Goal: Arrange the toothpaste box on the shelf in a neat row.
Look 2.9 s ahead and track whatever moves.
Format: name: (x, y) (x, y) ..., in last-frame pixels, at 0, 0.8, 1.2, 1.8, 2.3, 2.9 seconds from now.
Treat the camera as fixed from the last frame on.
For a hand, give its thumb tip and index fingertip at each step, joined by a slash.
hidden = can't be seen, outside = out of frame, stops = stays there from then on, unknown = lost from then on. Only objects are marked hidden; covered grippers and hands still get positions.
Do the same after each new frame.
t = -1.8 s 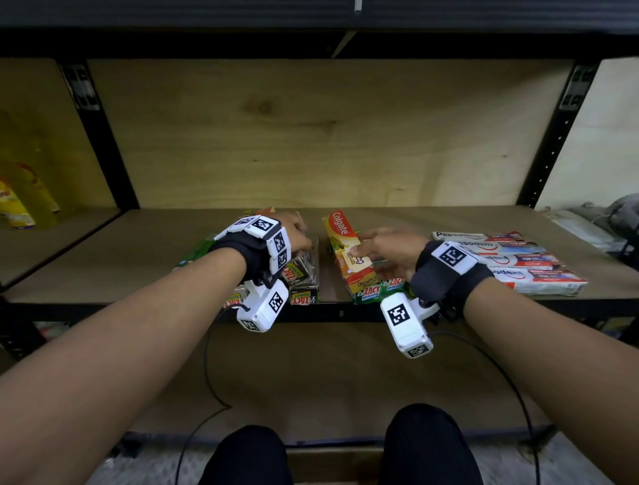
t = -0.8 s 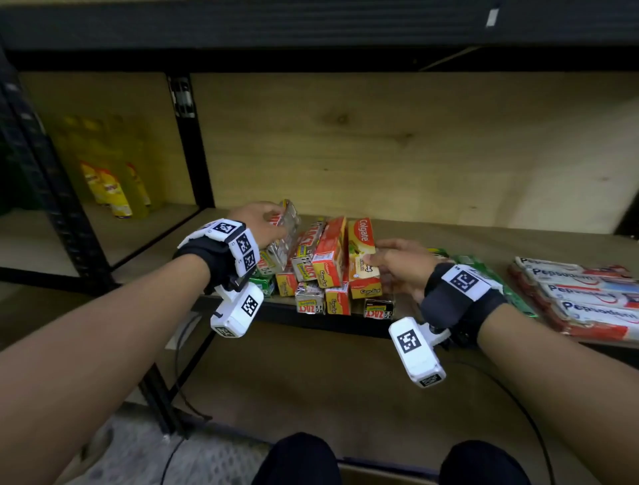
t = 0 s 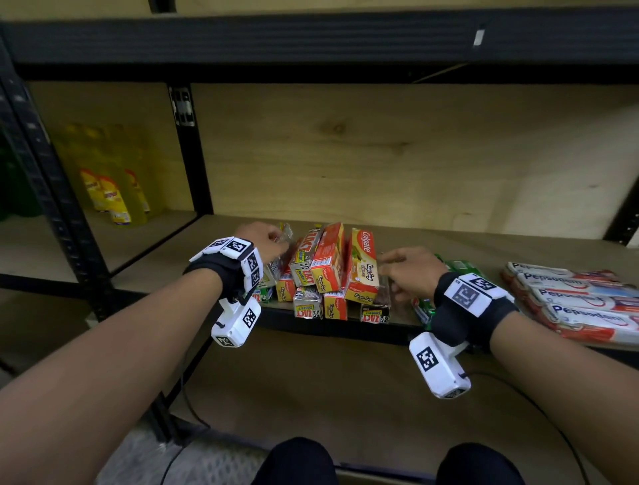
green Zact box: hidden (418, 278) (411, 277) (401, 261) (310, 240) (312, 246)
left hand: (287, 243)/(284, 234) (379, 271)/(380, 269) (379, 272)/(380, 269) (317, 241)/(314, 239) (274, 243)/(271, 235) (313, 228)/(309, 227)
right hand: (381, 269)/(376, 261) (414, 298)/(422, 277) (419, 303)/(424, 278) (394, 260)/(410, 258) (311, 232)/(326, 229) (344, 226)/(345, 228)

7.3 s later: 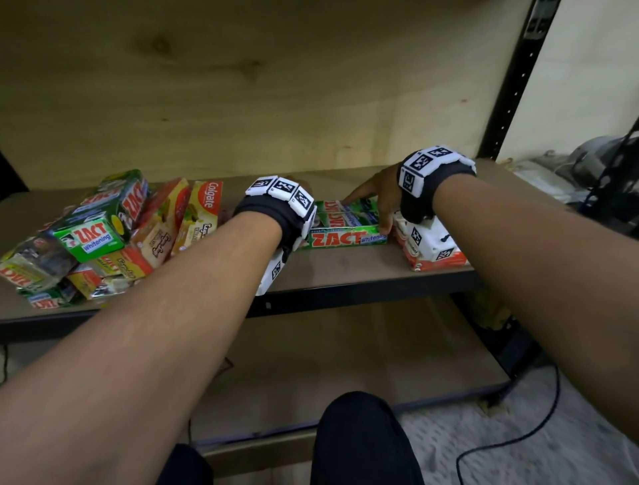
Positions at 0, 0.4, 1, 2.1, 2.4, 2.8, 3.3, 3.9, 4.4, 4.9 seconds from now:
green Zact box: (103, 214) (103, 214) (103, 214) (101, 216) (105, 217) (126, 212) (238, 205) (340, 250) (345, 250) (346, 246)
green Zact box: (344, 231) (347, 229) (355, 229) hidden hidden hidden (338, 220) stops
right hand: (385, 231)/(347, 202) (390, 227)/(352, 202) (384, 230)/(355, 206) (50, 202)/(89, 184) (35, 227)/(102, 192) (112, 211)/(123, 198) (269, 209)/(244, 176) (375, 254)/(352, 229) (389, 257)/(363, 223) (393, 250)/(368, 217)

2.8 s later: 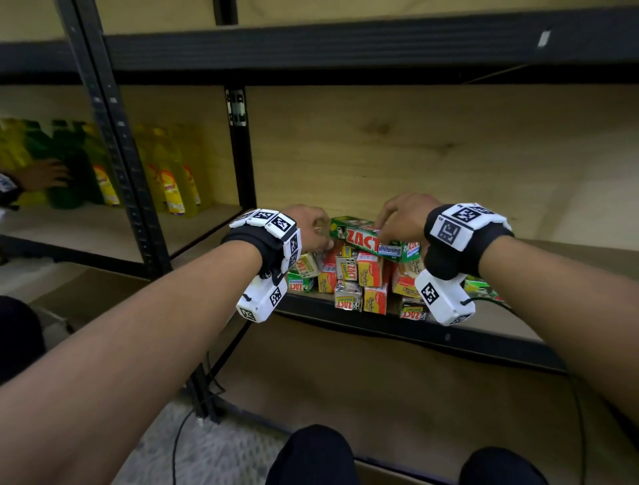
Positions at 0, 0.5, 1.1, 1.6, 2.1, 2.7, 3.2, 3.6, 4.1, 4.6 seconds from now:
silver Zact box: (310, 263) (310, 263) (310, 263) (310, 263) (310, 263) (310, 263) (310, 263) (313, 256) (317, 247) (364, 228)
green Zact box: (371, 240) (475, 253) (560, 309) (564, 308) (570, 306) (578, 305) (543, 295) stops
left hand: (333, 242)/(326, 220) (407, 257)/(420, 220) (478, 306)/(479, 275) (479, 310)/(486, 281) (481, 310)/(479, 277) (481, 292)/(480, 269) (430, 253)/(428, 241) (330, 241)/(328, 226) (324, 250)/(321, 234) (367, 230)/(366, 217)
right hand: (378, 238)/(380, 231) (498, 260)/(479, 233) (572, 319)/(546, 292) (579, 327)/(547, 290) (580, 322)/(549, 286) (583, 318)/(553, 289) (506, 265)/(495, 249) (391, 247)/(391, 241) (371, 249)/(370, 247) (398, 255)/(393, 248)

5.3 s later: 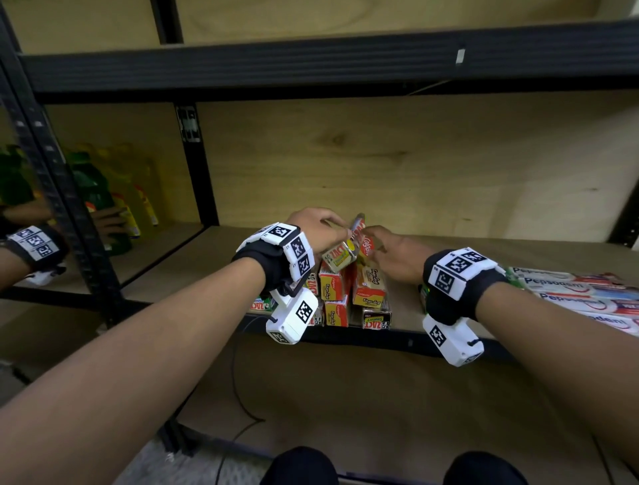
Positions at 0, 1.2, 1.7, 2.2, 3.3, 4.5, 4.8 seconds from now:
green Zact box: hidden (276, 275) (277, 239) (341, 181) (433, 259) (489, 317) (492, 322)
left hand: (356, 232)/(350, 228) (277, 290)/(277, 269) (276, 236)/(272, 235) (292, 180)/(322, 197) (425, 189)/(416, 193) (454, 324)/(447, 290) (452, 330)/(457, 293)
right hand: (369, 250)/(363, 230) (349, 245)/(345, 239) (348, 245)/(345, 239) (376, 224)/(397, 165) (428, 219)/(442, 194) (526, 323)/(492, 297) (529, 332)/(501, 300)

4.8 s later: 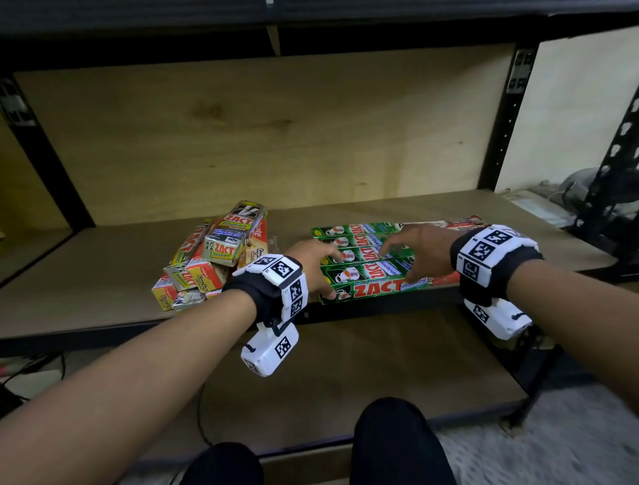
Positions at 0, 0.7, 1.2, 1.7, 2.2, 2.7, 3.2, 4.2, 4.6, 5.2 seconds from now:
silver Zact box: (235, 232) (235, 232) (235, 232) (235, 232) (235, 232) (235, 232) (235, 232) (229, 243) (234, 244) (165, 229)
green Zact box: (356, 230) (356, 230) (356, 230) (350, 233) (348, 234) (344, 232) hidden hidden hidden hidden
silver Zact box: (188, 254) (188, 254) (188, 254) (188, 254) (188, 254) (188, 254) (186, 256) (181, 260) (175, 260) (100, 246)
left hand: (338, 295)/(342, 258) (339, 289)/(347, 255) (339, 291)/(345, 258) (337, 291)/(346, 259) (337, 290)/(346, 258) (340, 289)/(346, 257) (326, 249)/(327, 242) (199, 244)/(200, 238) (200, 249)/(198, 239) (122, 236)/(124, 227)
right hand: (404, 282)/(381, 256) (408, 281)/(381, 251) (361, 234)/(360, 234) (357, 226)/(343, 224) (358, 227)/(340, 232) (351, 241)/(347, 241) (366, 238)/(340, 243) (207, 221)/(213, 215) (210, 234)/(213, 226) (144, 216)/(152, 204)

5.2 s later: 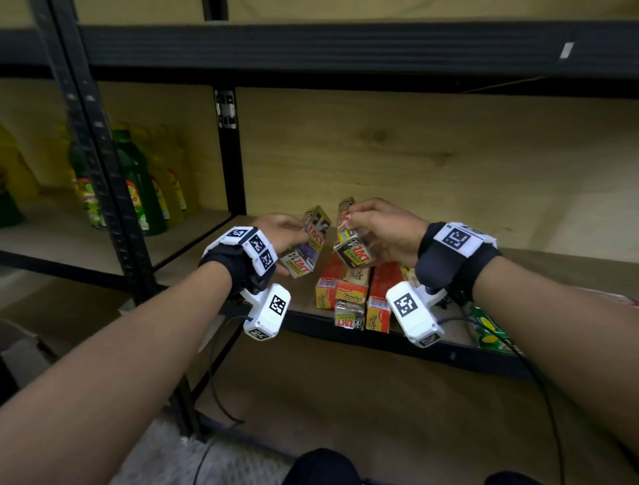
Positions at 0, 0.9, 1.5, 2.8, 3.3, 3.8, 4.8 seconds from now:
red and yellow Colgate box: (413, 274) (413, 274) (413, 274) (404, 277) (350, 258) (293, 267) hidden
silver Zact box: (350, 238) (275, 281) (280, 278) hidden hidden hidden hidden
silver Zact box: (306, 242) (249, 277) (254, 274) (260, 275) (260, 275) (260, 275) hidden
red and yellow Colgate box: (354, 283) (354, 283) (354, 283) (358, 267) (311, 247) (266, 250) (270, 232)
left hand: (310, 235)/(308, 228) (266, 266)/(264, 259) (278, 254)/(277, 254) (366, 263)/(361, 246) (315, 247)/(315, 232) (264, 253)/(266, 239) (333, 244)/(332, 239)
right hand: (346, 224)/(347, 215) (263, 275)/(273, 262) (301, 262)/(293, 257) (392, 269)/(394, 255) (343, 248)/(346, 238) (282, 254)/(287, 245) (373, 265)/(370, 263)

